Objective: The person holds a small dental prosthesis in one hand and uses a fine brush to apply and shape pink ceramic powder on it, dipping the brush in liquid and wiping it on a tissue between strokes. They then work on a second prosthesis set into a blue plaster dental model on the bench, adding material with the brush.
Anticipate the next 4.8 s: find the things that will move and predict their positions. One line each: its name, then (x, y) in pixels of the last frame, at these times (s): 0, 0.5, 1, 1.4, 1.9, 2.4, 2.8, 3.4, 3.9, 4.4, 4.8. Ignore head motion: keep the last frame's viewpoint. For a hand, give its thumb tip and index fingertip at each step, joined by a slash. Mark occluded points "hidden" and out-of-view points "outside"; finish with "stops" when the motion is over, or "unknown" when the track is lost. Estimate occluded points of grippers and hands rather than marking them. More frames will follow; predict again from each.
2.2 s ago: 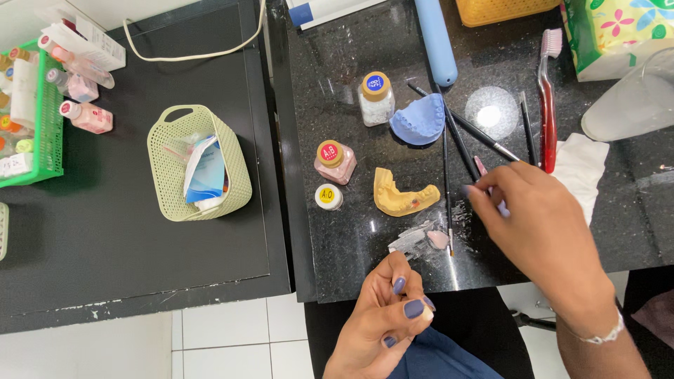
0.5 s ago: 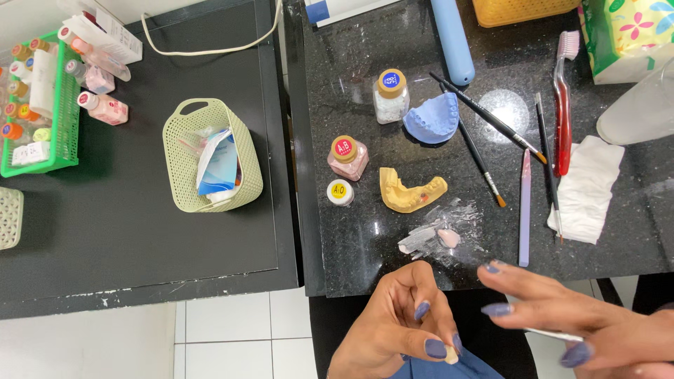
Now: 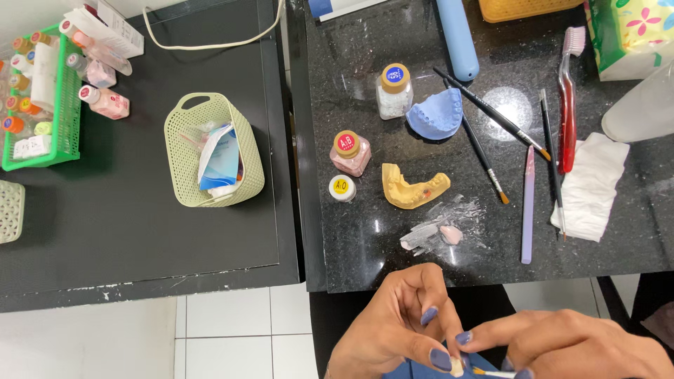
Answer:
small ivory dental crown: (456, 366) (458, 366) (460, 364) (460, 366) (460, 367) (462, 368) (465, 369) (468, 371) (416, 249) (426, 249) (443, 289)
fine black brush with long silver ferrule: (503, 375) (486, 376) (483, 374) (487, 374) (516, 374) (522, 373) (527, 372) (537, 369) (500, 178) stops
thin black brush with reddish tip: (553, 165) (553, 165) (553, 165) (553, 165) (553, 165) (553, 165) (553, 165) (553, 165) (553, 165) (596, 162) (578, 284)
left hand: (442, 352)/(420, 312) (443, 352)/(418, 315) (446, 352)/(419, 314) (446, 352)/(420, 314) (444, 355)/(420, 318) outside/(411, 348) outside (466, 375)/(415, 366) (407, 249)/(374, 264) (411, 248)/(399, 257) (428, 286)/(412, 287)
right hand: outside/(529, 370) (532, 374)/(508, 367) outside/(517, 374) outside/(516, 369) outside outside outside/(501, 368) (560, 365)/(562, 359) (545, 192)/(564, 203) (588, 179)/(592, 177) (559, 279)/(569, 253)

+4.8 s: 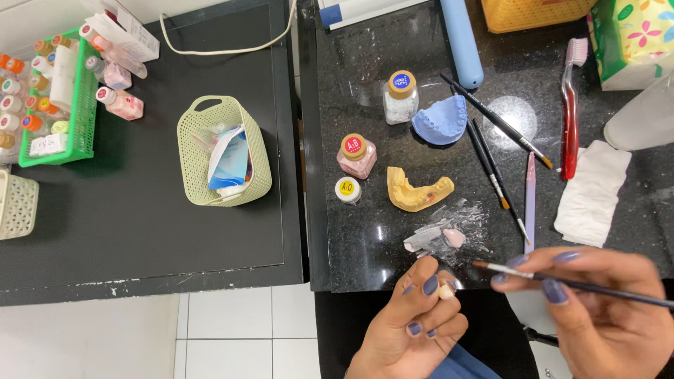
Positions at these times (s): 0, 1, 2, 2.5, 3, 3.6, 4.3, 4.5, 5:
small ivory dental crown: (445, 292) (437, 338) (382, 247) (395, 247) (391, 242) stops
fine black brush with long silver ferrule: (501, 183) (501, 183) (501, 183) (501, 183) (501, 183) (501, 183) (501, 183) (501, 183) (517, 170)
thin black brush with reddish tip: (577, 285) (566, 340) (559, 178) stops
folded white tissue: (592, 194) (592, 194) (598, 196) (546, 238) (640, 217) (638, 197) stops
flat lilac spatula tool: (530, 205) (530, 205) (530, 205) (530, 205) (530, 205) (530, 205) (530, 205) (530, 205) (541, 161)
left hand: (431, 288)/(415, 289) (425, 324)/(410, 304) (370, 243)/(361, 244) (384, 242)/(365, 245) (382, 238)/(365, 241) stops
right hand: (561, 284)/(571, 258) (573, 325)/(559, 325) (603, 205)/(628, 207) (562, 247)/(558, 218) (636, 190)/(656, 163) (540, 205)/(545, 184) (521, 211)/(524, 185) (545, 208)/(548, 179) (524, 201)/(534, 171)

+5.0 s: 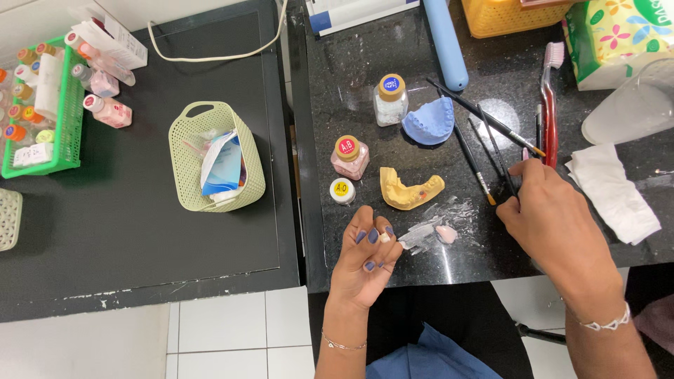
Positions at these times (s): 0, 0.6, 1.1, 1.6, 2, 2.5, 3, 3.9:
small ivory dental crown: (384, 238) (381, 235) (375, 235) (369, 235) (369, 232) (365, 230) (351, 232) (345, 231)
fine black brush with long silver ferrule: (503, 166) outside outside outside (659, 233) (645, 235) (624, 240) (607, 230)
flat lilac spatula tool: (526, 156) (531, 209) stops
left hand: (376, 238)/(359, 239) (372, 234)/(359, 233) (369, 234)/(356, 232) (363, 234)/(351, 232) (360, 231)/(351, 230) (357, 228)/(351, 222) (341, 228)/(338, 227) (337, 223)/(334, 227)
right hand: (512, 197)/(520, 168) outside outside (658, 194)/(639, 187) (616, 188)/(616, 184) (604, 192)/(608, 182) (587, 193)/(592, 180) (572, 193)/(585, 180)

